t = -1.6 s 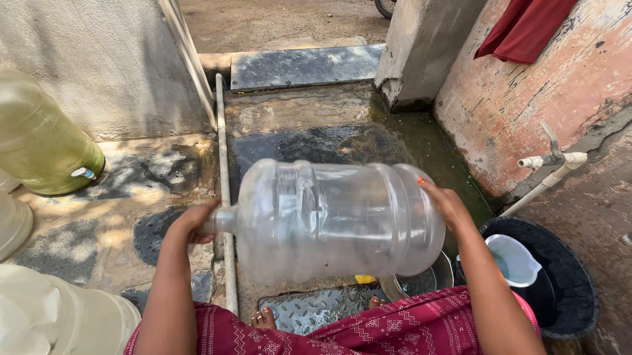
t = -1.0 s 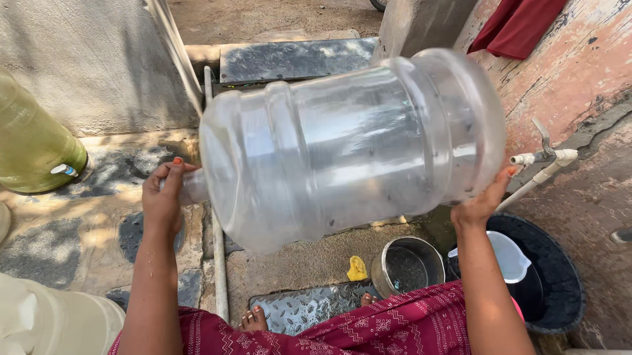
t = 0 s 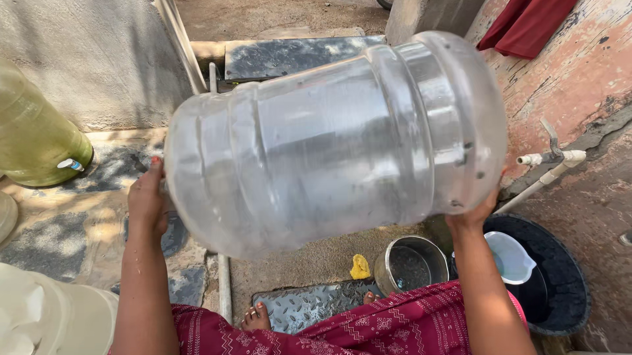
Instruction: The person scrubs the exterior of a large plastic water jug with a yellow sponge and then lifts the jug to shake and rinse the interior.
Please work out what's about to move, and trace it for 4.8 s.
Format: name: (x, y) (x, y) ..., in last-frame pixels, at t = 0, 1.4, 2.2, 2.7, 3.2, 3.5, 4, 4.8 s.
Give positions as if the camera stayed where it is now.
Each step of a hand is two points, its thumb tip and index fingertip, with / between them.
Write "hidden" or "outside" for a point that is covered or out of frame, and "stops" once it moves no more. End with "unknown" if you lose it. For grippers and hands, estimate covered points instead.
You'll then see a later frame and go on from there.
large clear plastic water jug: (336, 146) (320, 217) (322, 185) (347, 114) (329, 199) (330, 167) (322, 162) (368, 135)
left hand: (155, 163)/(173, 170) (199, 191)/(196, 205) (184, 172)/(192, 190) (150, 164)/(154, 149) (201, 177)/(206, 198) (171, 173)/(170, 169) (169, 165)/(180, 175) (160, 163)/(162, 160)
right hand: (497, 169)/(469, 149) (411, 181)/(402, 194) (453, 159)/(419, 160) (550, 171)/(494, 132) (446, 162)/(420, 171) (482, 172)/(453, 151) (468, 159)/(458, 149) (527, 168)/(493, 129)

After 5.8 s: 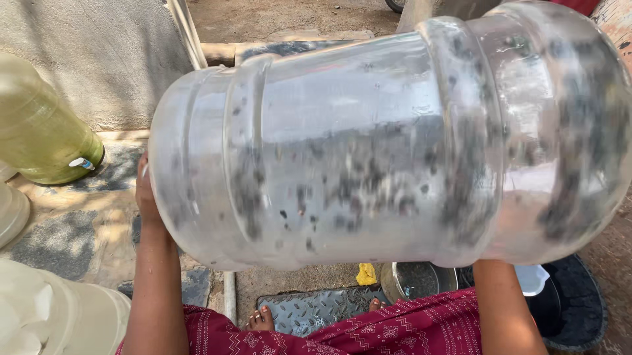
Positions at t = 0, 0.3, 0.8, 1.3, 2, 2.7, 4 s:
large clear plastic water jug: (385, 146) (343, 151) (342, 135) (348, 142) (384, 131) (323, 213) (366, 120)
left hand: (144, 161)/(163, 140) (185, 164)/(188, 171) (165, 167)/(164, 153) (166, 157)/(184, 166) (164, 159)/(167, 153) (198, 183)/(201, 202) (159, 176)/(145, 154)
right hand: (532, 181)/(495, 147) (501, 170)/(469, 152) (529, 165)/(481, 138) (505, 161)/(473, 138) (547, 171)/(507, 131) (427, 173)/(411, 176) (565, 168)/(499, 124)

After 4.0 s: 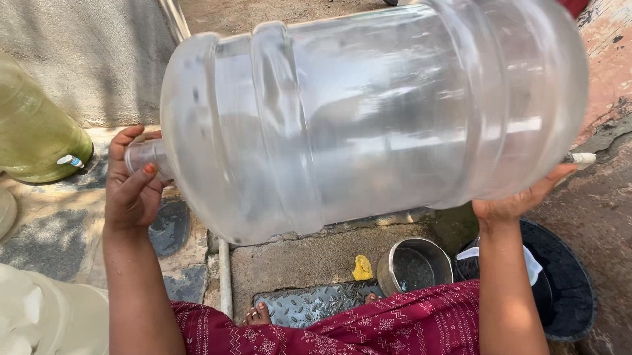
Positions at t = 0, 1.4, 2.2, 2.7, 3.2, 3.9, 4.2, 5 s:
large clear plastic water jug: (367, 116) (365, 138) (355, 125) (328, 213) (383, 147) (332, 164) (377, 134) (353, 130)
left hand: (154, 171)/(140, 148) (155, 149)/(167, 154) (140, 153)/(148, 139) (212, 182)/(210, 207) (152, 160)/(168, 155) (179, 166)/(179, 165) (164, 158)/(169, 154) (167, 163)/(155, 156)
right hand: (567, 168)/(501, 123) (543, 172)/(495, 133) (577, 186)/(526, 123) (427, 167)/(417, 167) (548, 187)/(503, 139) (477, 160)/(444, 149) (549, 165)/(501, 121) (548, 164)/(498, 131)

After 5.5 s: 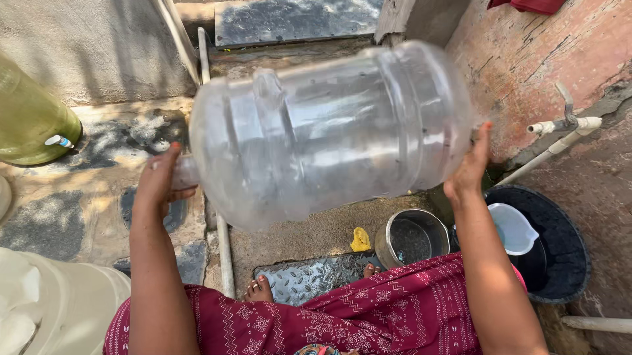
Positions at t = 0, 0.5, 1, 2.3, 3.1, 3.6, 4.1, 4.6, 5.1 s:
large clear plastic water jug: (328, 134) (345, 94) (326, 142) (322, 190) (289, 148) (271, 202) (266, 149) (318, 103) (287, 116)
left hand: (175, 151)/(178, 165) (159, 152)/(150, 134) (175, 147)/(180, 158) (200, 164)/(198, 187) (85, 166)/(65, 139) (311, 170)/(286, 142) (130, 128)/(109, 124) (164, 181)/(146, 102) (160, 141)/(160, 112)
right hand: (487, 131)/(459, 118) (514, 148)/(506, 106) (475, 132)/(451, 121) (407, 152)/(409, 162) (442, 157)/(405, 157) (314, 200)/(331, 155) (283, 129)/(310, 90) (475, 125)/(454, 118) (436, 133)/(407, 148)

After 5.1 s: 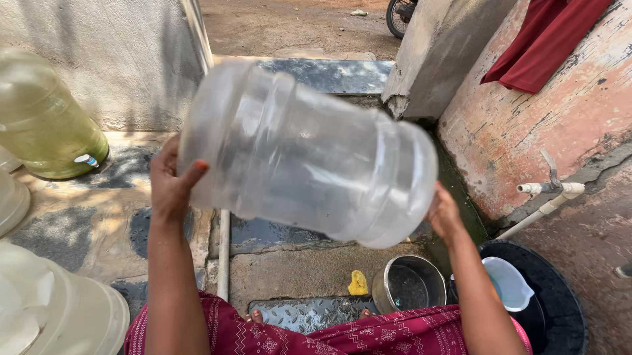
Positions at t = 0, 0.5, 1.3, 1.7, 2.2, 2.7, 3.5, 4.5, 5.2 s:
large clear plastic water jug: (311, 156) (354, 145) (346, 152) (332, 235) (335, 155) (336, 229) (334, 215) (323, 244) (341, 183)
left hand: (208, 167)/(206, 142) (263, 185)/(226, 122) (232, 199)/(210, 139) (266, 188)/(241, 198) (236, 202)/(198, 156) (269, 186)/(243, 199) (260, 181)/(235, 184) (261, 196)/(230, 207) (257, 173)/(238, 164)
right hand: (443, 185)/(415, 195) (511, 185)/(466, 176) (539, 185)/(508, 170) (444, 213)/(436, 240) (540, 185)/(511, 170) (454, 198)/(441, 224) (461, 196)/(442, 227) (436, 217)/(435, 250) (509, 194)/(483, 211)

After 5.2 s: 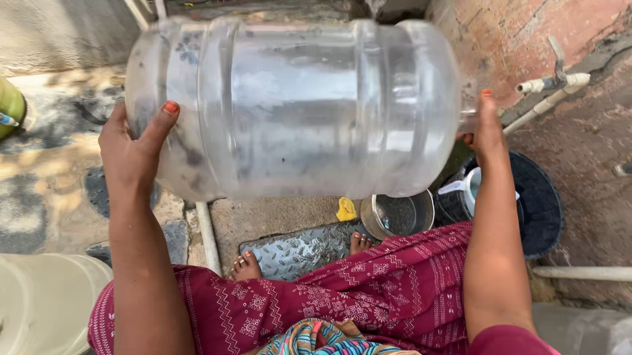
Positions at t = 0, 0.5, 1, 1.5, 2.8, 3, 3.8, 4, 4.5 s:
large clear plastic water jug: (296, 110) (270, 64) (294, 84) (269, 27) (284, 63) (286, 168) (290, 73) (287, 172) (286, 55)
left hand: (177, 115)/(155, 105) (120, 129)/(104, 83) (178, 116)/(147, 96) (46, 151)/(45, 75) (145, 127)/(94, 78) (189, 128)/(163, 150) (139, 126)/(109, 84) (195, 140)/(165, 163) (46, 225)/outside
right hand: (488, 93)/(458, 118) (511, 79)/(480, 71) (458, 98)/(441, 103) (512, 75)/(481, 67) (472, 79)/(445, 81) (405, 120)/(399, 147) (472, 84)/(433, 100) (407, 128)/(404, 161) (557, 68)/(516, 55)

